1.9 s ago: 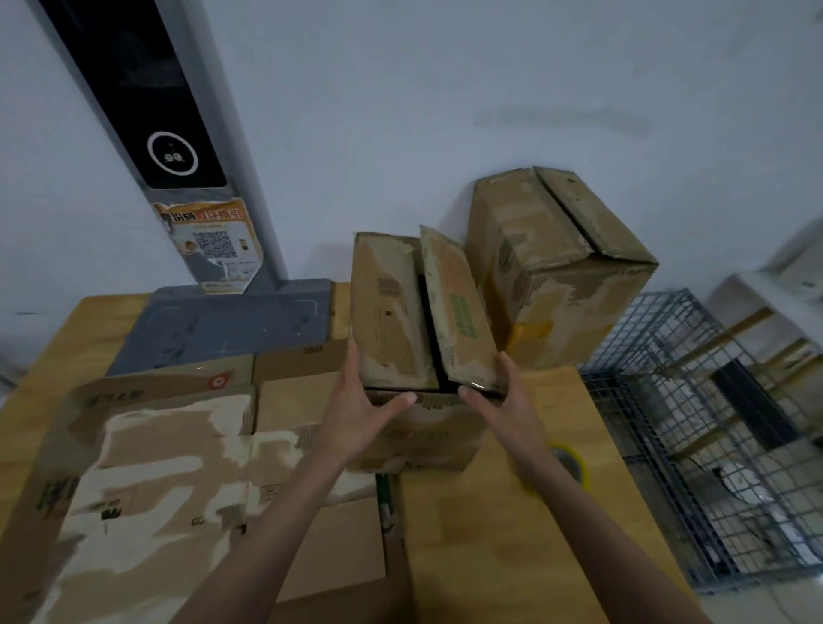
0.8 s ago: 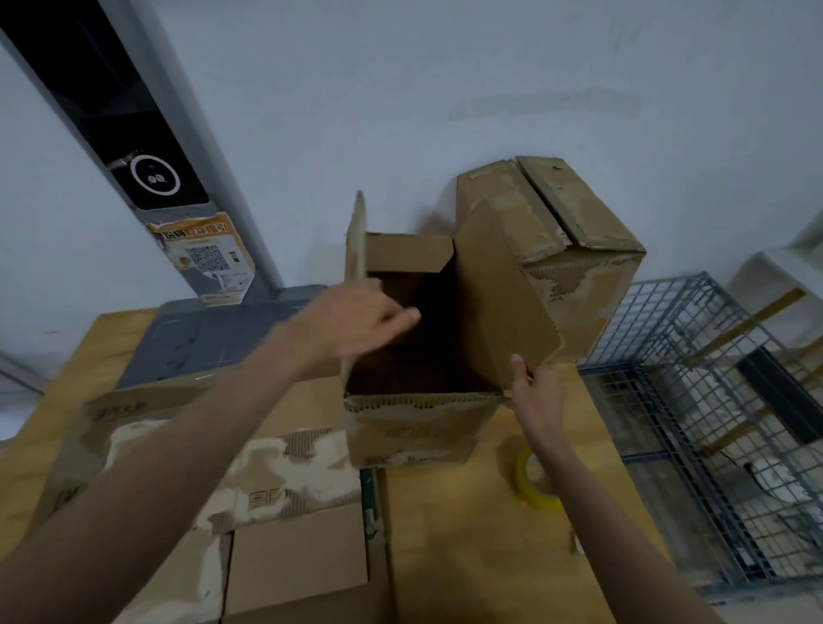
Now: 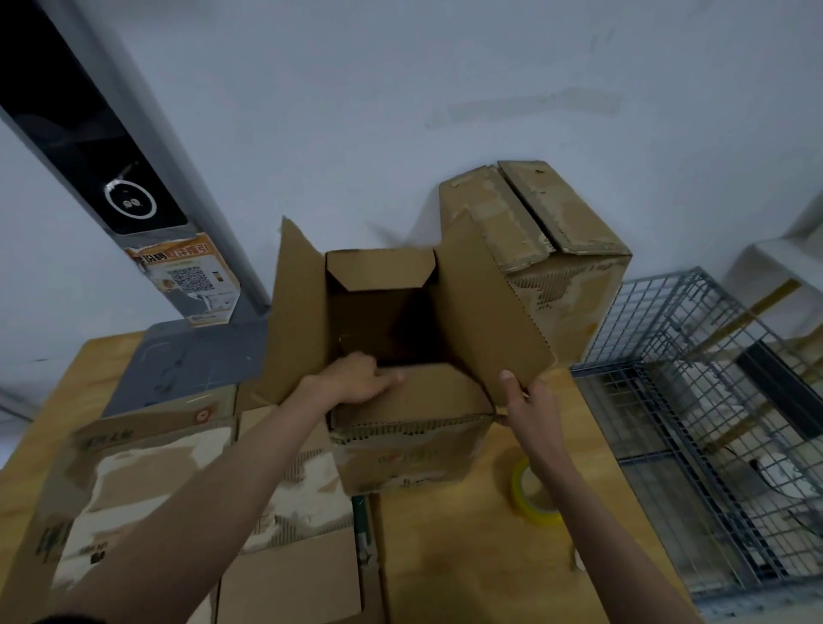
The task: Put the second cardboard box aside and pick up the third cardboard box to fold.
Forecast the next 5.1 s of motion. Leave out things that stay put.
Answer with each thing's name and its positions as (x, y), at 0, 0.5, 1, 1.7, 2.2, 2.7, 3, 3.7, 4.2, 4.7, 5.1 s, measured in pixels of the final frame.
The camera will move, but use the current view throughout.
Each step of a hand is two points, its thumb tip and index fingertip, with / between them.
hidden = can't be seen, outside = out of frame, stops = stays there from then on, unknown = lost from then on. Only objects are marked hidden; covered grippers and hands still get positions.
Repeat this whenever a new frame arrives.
narrow cardboard box with green print: (401, 371) (394, 371) (400, 366) (407, 297) stops
cardboard box with torn white patches: (225, 515) (225, 515) (225, 515) (225, 515) (225, 515) (225, 515) (225, 515) (217, 515) (226, 513) (206, 487) (183, 484)
left hand: (406, 371)/(377, 385) (341, 360)/(324, 321) (390, 468)/(343, 365) (402, 343)/(352, 293) (333, 402)/(300, 355) (228, 578)/(201, 541) (222, 623)/(198, 572) outside/(181, 581) (169, 594)/(185, 572) (139, 505)/(101, 532) (81, 429)/(55, 447)
right hand: (503, 371)/(502, 397) (462, 398)/(466, 349) (440, 435)/(452, 367) (469, 339)/(464, 284) (420, 365)/(414, 322) (338, 509)/(330, 471) (340, 546)/(352, 505) (339, 512)/(351, 509) (358, 534)/(350, 558) (288, 532)/(320, 519) (295, 459)/(296, 447)

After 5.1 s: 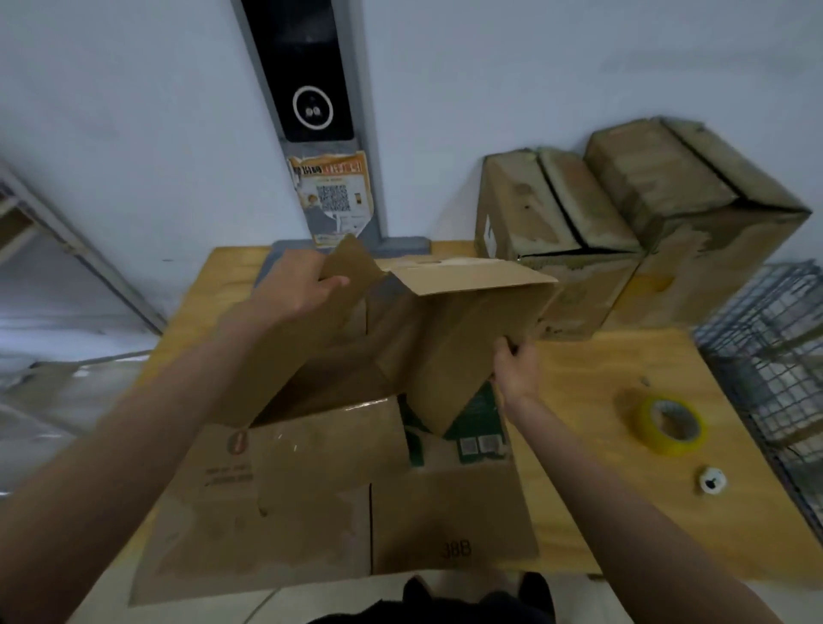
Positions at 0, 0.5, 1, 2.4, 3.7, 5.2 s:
cardboard box with torn white patches: (379, 354) (429, 365) (517, 386) (550, 366) (567, 357) (527, 379)
left hand: (349, 277)/(323, 289) (340, 221)/(312, 228) (419, 249)/(405, 253) (507, 467)/(525, 427) (583, 310)/(539, 263) (500, 394)/(462, 367)
right hand: (499, 339)/(495, 332) (572, 243)/(580, 263) (656, 275)/(662, 289) (678, 278)/(670, 286) (598, 343)/(621, 314) (585, 385)/(593, 353)

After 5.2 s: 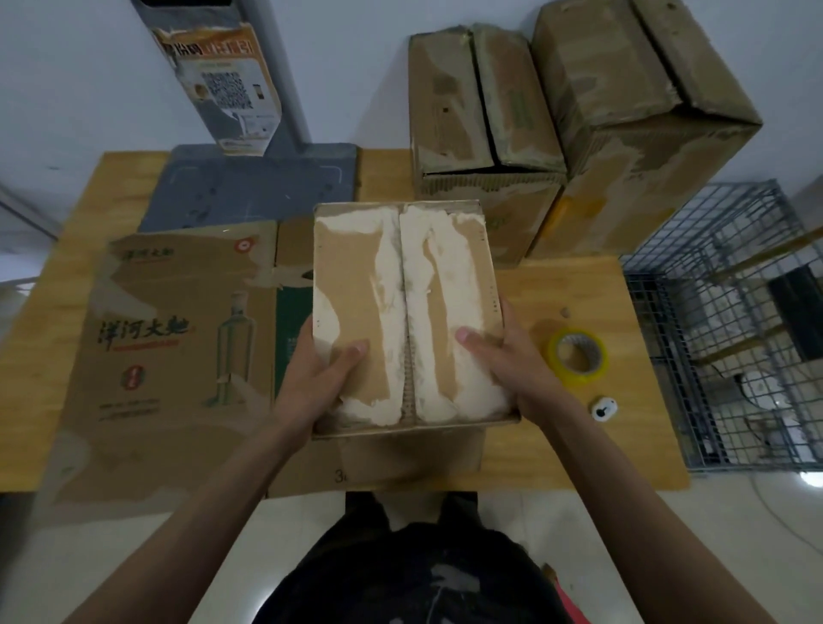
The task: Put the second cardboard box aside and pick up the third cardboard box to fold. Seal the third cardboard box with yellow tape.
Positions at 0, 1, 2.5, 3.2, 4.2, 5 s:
cardboard box with torn white patches: (406, 322) (430, 339) (366, 361) (378, 365) (376, 369) (365, 374)
roll of yellow tape: (576, 355) (576, 355) (576, 355) (576, 355) (462, 307) (413, 329)
left hand: (362, 342)/(331, 310) (393, 374)/(344, 322) (326, 375)/(293, 370) (410, 359)/(398, 317) (423, 280)/(431, 251) (378, 309)/(394, 273)
right hand: (457, 332)/(479, 294) (483, 367)/(506, 331) (389, 316)/(407, 293) (470, 312)/(461, 329) (464, 338)/(469, 326) (410, 354)/(415, 341)

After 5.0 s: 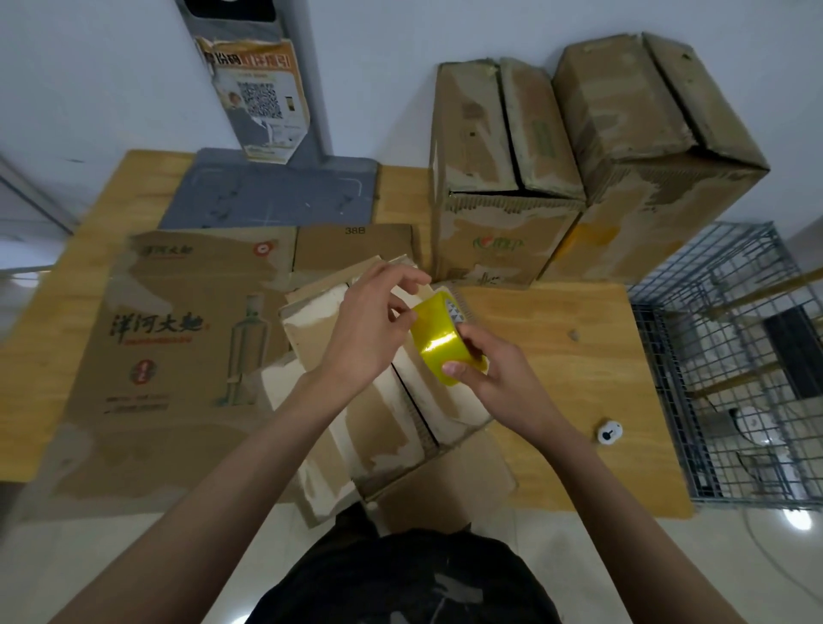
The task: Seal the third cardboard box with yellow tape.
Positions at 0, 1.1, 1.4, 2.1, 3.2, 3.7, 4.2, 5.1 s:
roll of yellow tape: (445, 337) (439, 372) (429, 377) (385, 344) (387, 353) (458, 458) (479, 502) (475, 508)
left hand: (410, 316)/(429, 282) (390, 305)/(380, 279) (352, 267)/(339, 247) (345, 278)/(343, 277) (357, 281)/(355, 297) (359, 279)/(359, 297) (362, 281)/(360, 293) (357, 345)/(376, 303)
right hand: (439, 361)/(444, 349) (447, 331)/(456, 363) (420, 346)/(438, 379) (378, 313)/(391, 340) (379, 336)/(386, 349) (432, 411)/(455, 447) (455, 462)/(480, 506) (467, 472)/(478, 509)

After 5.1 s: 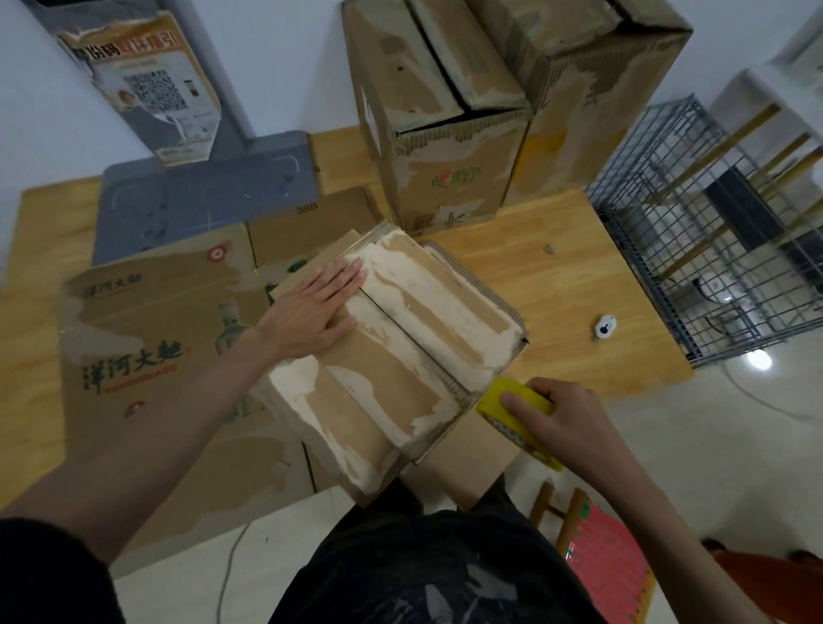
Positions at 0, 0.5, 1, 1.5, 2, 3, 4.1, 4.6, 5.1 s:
cardboard box with torn white patches: (396, 350) (396, 350) (396, 350) (396, 350) (403, 350) (346, 327) (337, 337) stops
roll of yellow tape: (521, 421) (518, 425) (522, 429) (520, 433) (504, 433) (490, 315) (486, 324) stops
small white box cutter: (604, 327) (604, 327) (604, 327) (604, 327) (604, 327) (604, 327) (604, 327) (596, 330) (537, 323)
left hand: (354, 314)/(359, 268) (395, 357)/(406, 309) (423, 391)/(431, 336) (475, 442)/(486, 377) (342, 259)/(336, 271) (461, 312)/(467, 275) (462, 313)/(461, 278) (465, 307)/(464, 277) (492, 312)/(489, 309)
right hand: (503, 391)/(524, 420) (504, 396)/(516, 420) (505, 405)/(517, 425) (507, 411)/(517, 429) (489, 393)/(499, 410) (480, 303)/(478, 311) (540, 307)/(526, 300) (604, 337)/(600, 329) (529, 324)/(531, 327)

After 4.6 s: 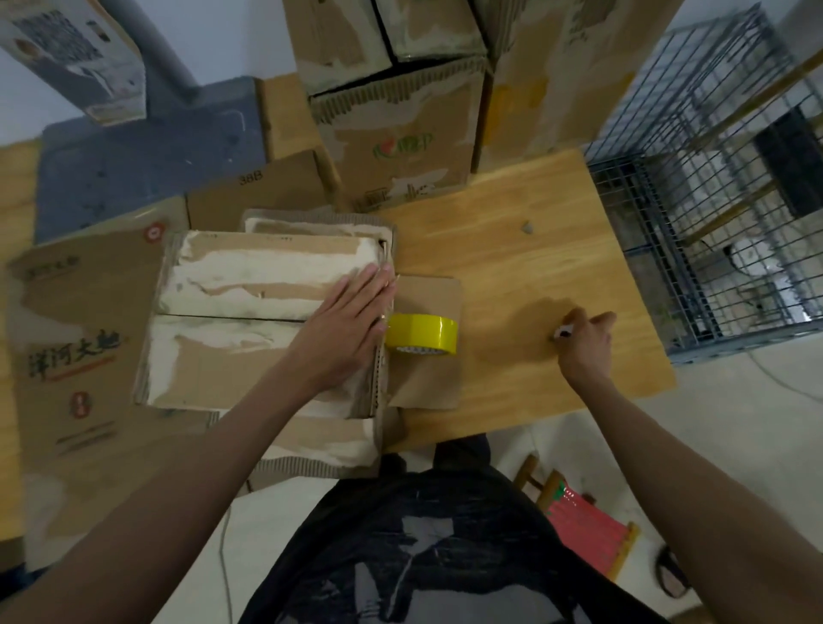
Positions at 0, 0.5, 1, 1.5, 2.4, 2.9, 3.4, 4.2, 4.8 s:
roll of yellow tape: (422, 333) (421, 333) (429, 331) (433, 326) (421, 332) (444, 323) (482, 273) (452, 271) (458, 293)
small white box cutter: (564, 332) (465, 346) (422, 332) (412, 329) (535, 340) (535, 340) (535, 340) hidden hidden
left hand: (385, 320)/(392, 281) (430, 319)/(434, 310) (434, 317)/(430, 322) (433, 316)/(430, 325) (428, 322)/(428, 321) (400, 353)/(365, 343) (438, 240)/(423, 216) (418, 241)/(425, 233) (406, 257)/(419, 262)
right hand: (574, 340)/(570, 330) (462, 342)/(466, 343) (414, 327)/(422, 328) (407, 328)/(409, 323) (427, 363)/(430, 312) (452, 339)/(457, 305) (481, 290)/(505, 290) (449, 304)/(483, 292) (450, 275)/(459, 242)

